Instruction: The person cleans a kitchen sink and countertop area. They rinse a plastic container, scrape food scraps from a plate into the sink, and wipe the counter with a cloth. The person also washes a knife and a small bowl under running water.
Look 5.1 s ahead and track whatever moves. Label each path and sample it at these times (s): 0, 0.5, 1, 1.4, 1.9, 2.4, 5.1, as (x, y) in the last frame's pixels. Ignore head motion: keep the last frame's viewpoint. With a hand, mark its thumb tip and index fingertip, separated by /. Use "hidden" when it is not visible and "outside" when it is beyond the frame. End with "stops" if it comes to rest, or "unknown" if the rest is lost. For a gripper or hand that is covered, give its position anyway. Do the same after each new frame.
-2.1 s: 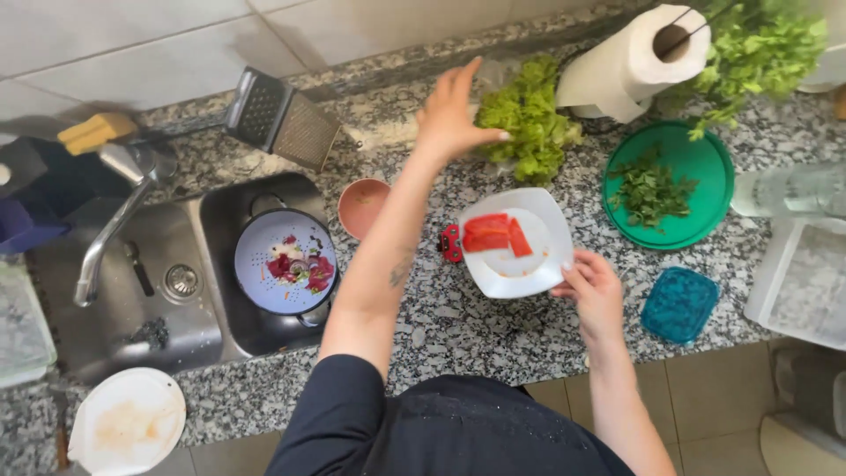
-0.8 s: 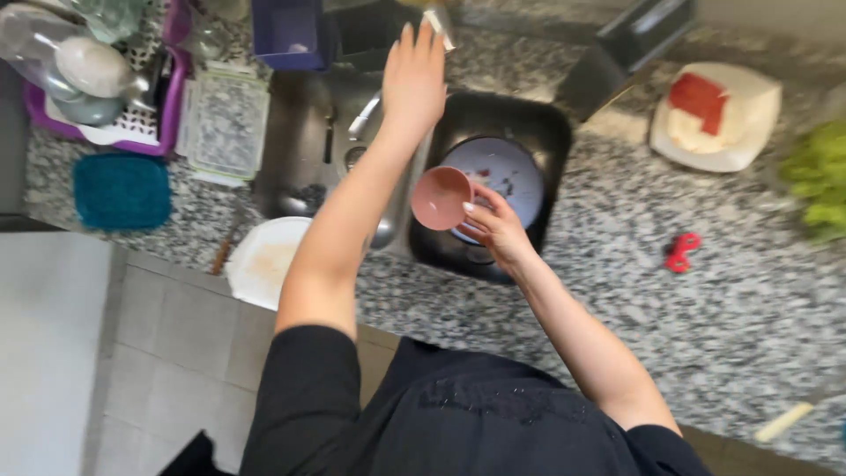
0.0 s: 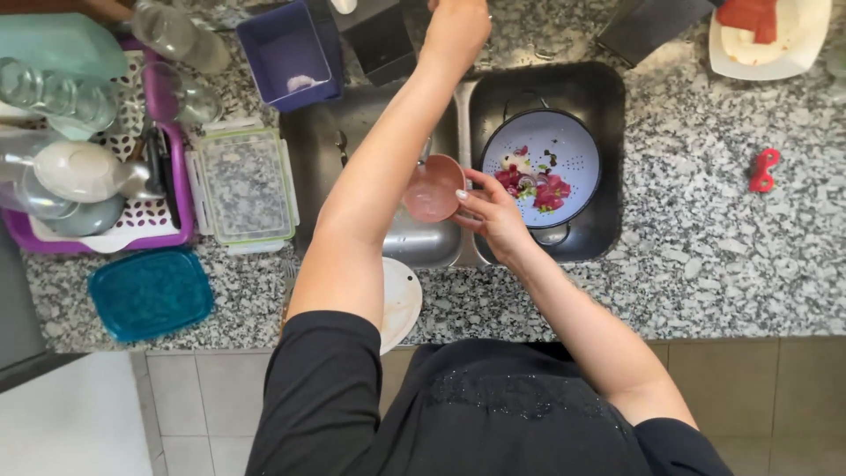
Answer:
small pink bowl: (434, 188) (459, 168) (536, 193) (601, 182) (632, 146) (610, 8) (610, 8)
chrome faucet with lever: (460, 29) (457, 25) (445, 45) (444, 53) stops
left hand: (450, 19)/(457, 22) (462, 20)/(455, 10) (459, 22)/outside (580, 25)/outside (721, 21)/outside (388, 329)/(386, 317) outside
right hand: (457, 193)/(460, 171) (488, 186)/(490, 163) (537, 221)/(520, 208) (605, 206)/(629, 185) (639, 158)/(644, 150) (627, 56)/(622, 58) outside

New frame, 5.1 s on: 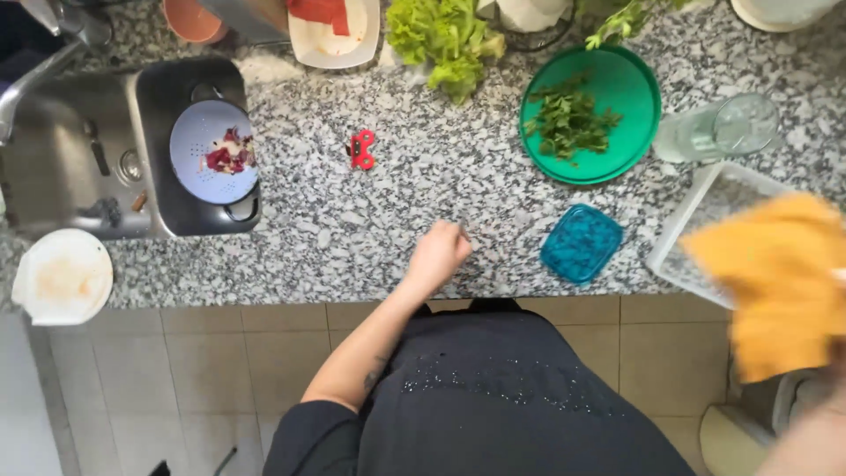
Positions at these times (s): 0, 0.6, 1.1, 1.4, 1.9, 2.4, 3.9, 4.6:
orange cloth: (780, 278) (473, 268) (387, 164) (366, 128) (257, 114) (275, 233) (322, 270) (329, 213)
cream-handled knife: hidden (335, 130) (199, 204) (133, 229) (90, 265) (66, 291) (54, 286) (105, 278)
red butterfly can opener: (361, 149) (358, 157) (243, 225) (186, 249) (148, 274) (131, 296) (123, 293) (167, 283)
left hand: (459, 243)/(458, 241) (349, 153)/(334, 152) (236, 224)/(214, 233) (174, 244)/(151, 256) (130, 275)/(114, 290) (114, 295)/(92, 312) (98, 294)/(74, 312) (142, 287)/(117, 298)
right hand: (763, 234)/(764, 214) (439, 254)/(475, 232) (350, 143)/(372, 116) (326, 100)/(348, 74) (210, 119)/(212, 87) (236, 241)/(226, 215) (320, 272)/(320, 247) (301, 221)/(294, 196)

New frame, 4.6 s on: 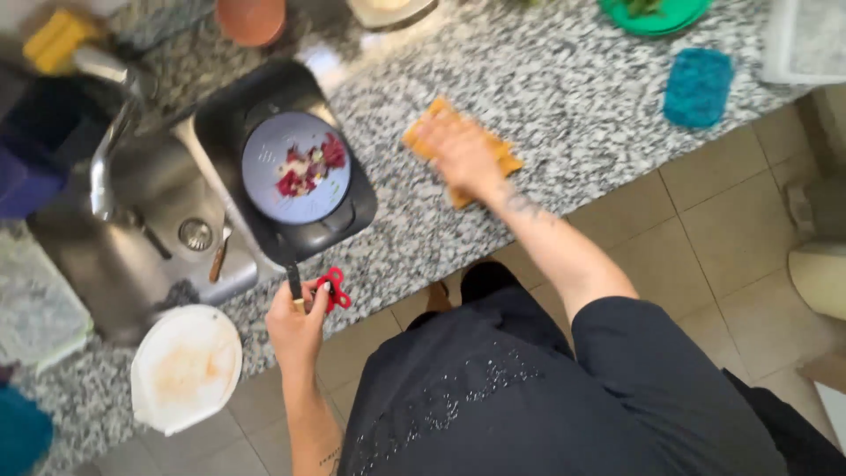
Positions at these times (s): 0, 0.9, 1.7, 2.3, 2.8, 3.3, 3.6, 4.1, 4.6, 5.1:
orange cloth: (460, 149) outside outside stops
cream-handled knife: (295, 286) (440, 103) (478, 108) stops
red butterfly can opener: (332, 288) (399, 139) (428, 122) stops
tall glass mug: outside outside outside (827, 41) outside outside (818, 120) (830, 112) (844, 113) outside
left hand: (326, 289)/(309, 308) (444, 122)/(440, 126) (499, 107)/(475, 102) (480, 186)/(477, 193) (496, 239)/(492, 239) (496, 236)/(489, 235) (495, 235)/(488, 234) (494, 241)/(486, 239) (493, 243)/(485, 241) (488, 259)/(477, 259)
right hand: (443, 163)/(429, 138) outside outside outside outside outside outside outside outside outside

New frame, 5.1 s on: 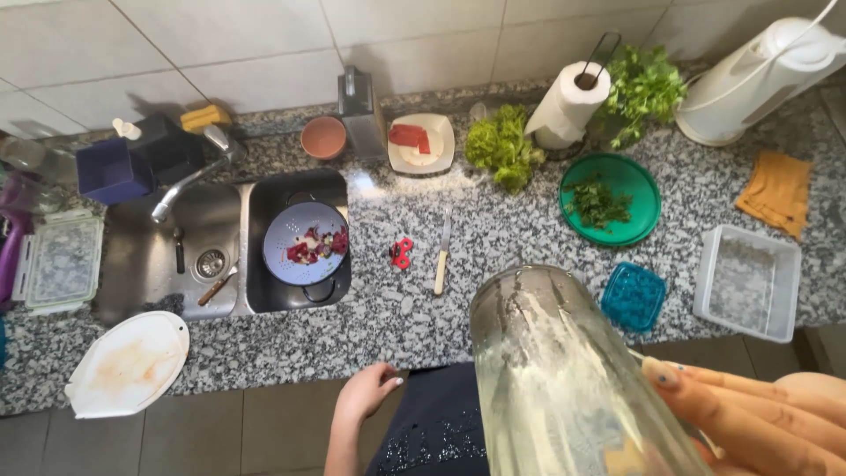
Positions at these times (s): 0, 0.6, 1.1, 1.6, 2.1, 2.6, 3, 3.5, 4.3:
chrome faucet with lever: (214, 159) (214, 159) (214, 159) (214, 159) (214, 159) (214, 159) (243, 161) (236, 159) (210, 143)
cream-handled knife: (443, 254) (443, 254) (443, 254) (443, 254) (448, 268) (322, 283) (210, 249) (176, 235) (179, 233)
tall glass mug: (568, 377) (589, 278) (580, 264) (558, 257) stops
left hand: (399, 379)/(394, 377) (415, 338)/(416, 336) (441, 335)/(435, 341) outside outside (211, 230)/(201, 216) (259, 150)/(230, 124) (243, 147)/(232, 129) (196, 153)/(196, 148)
right hand: (676, 458)/(662, 391) (597, 300)/(619, 320) (587, 284)/(604, 294) (519, 304)/(525, 298) (438, 276)/(447, 261) (321, 290)/(316, 277) (225, 253)/(211, 244) (187, 240)/(176, 229) (178, 229)/(184, 233)

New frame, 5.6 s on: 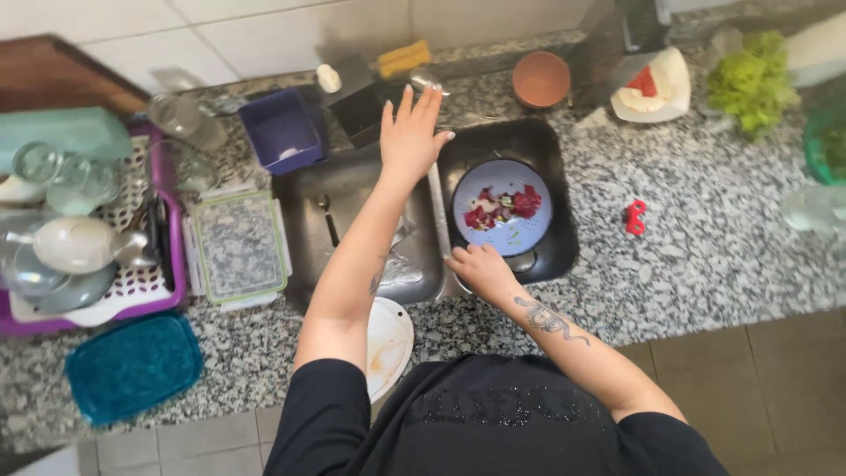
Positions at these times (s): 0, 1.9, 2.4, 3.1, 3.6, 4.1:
cream-handled knife: (446, 258) outside outside outside outside outside
right hand: (464, 266)/(450, 262) outside outside outside outside outside

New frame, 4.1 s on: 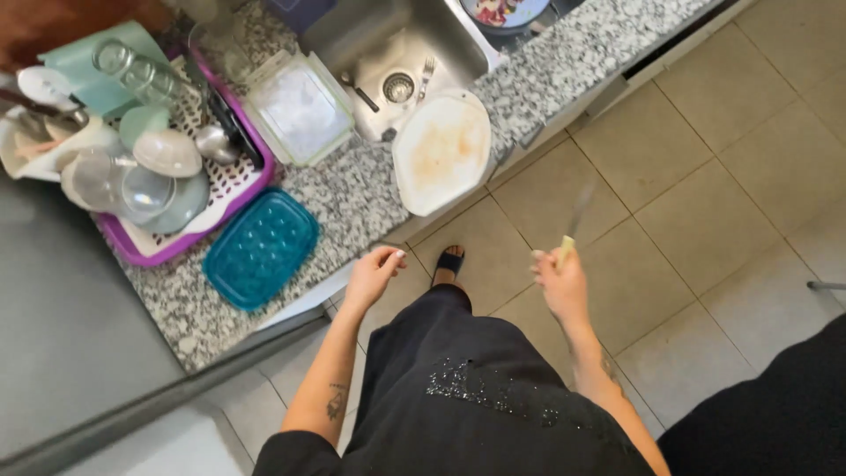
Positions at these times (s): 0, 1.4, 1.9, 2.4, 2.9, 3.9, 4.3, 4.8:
cream-handled knife: (572, 231) outside outside outside outside outside outside outside
stained white plastic plate: (442, 151) outside outside outside outside outside outside outside
steel wool scourer: hidden hidden hidden hidden hidden outside (385, 40) (397, 103)
left hand: (401, 253)/(404, 254) outside outside outside outside outside outside (402, 104)/(405, 106)
right hand: (540, 256)/(548, 262) outside outside outside outside outside outside outside

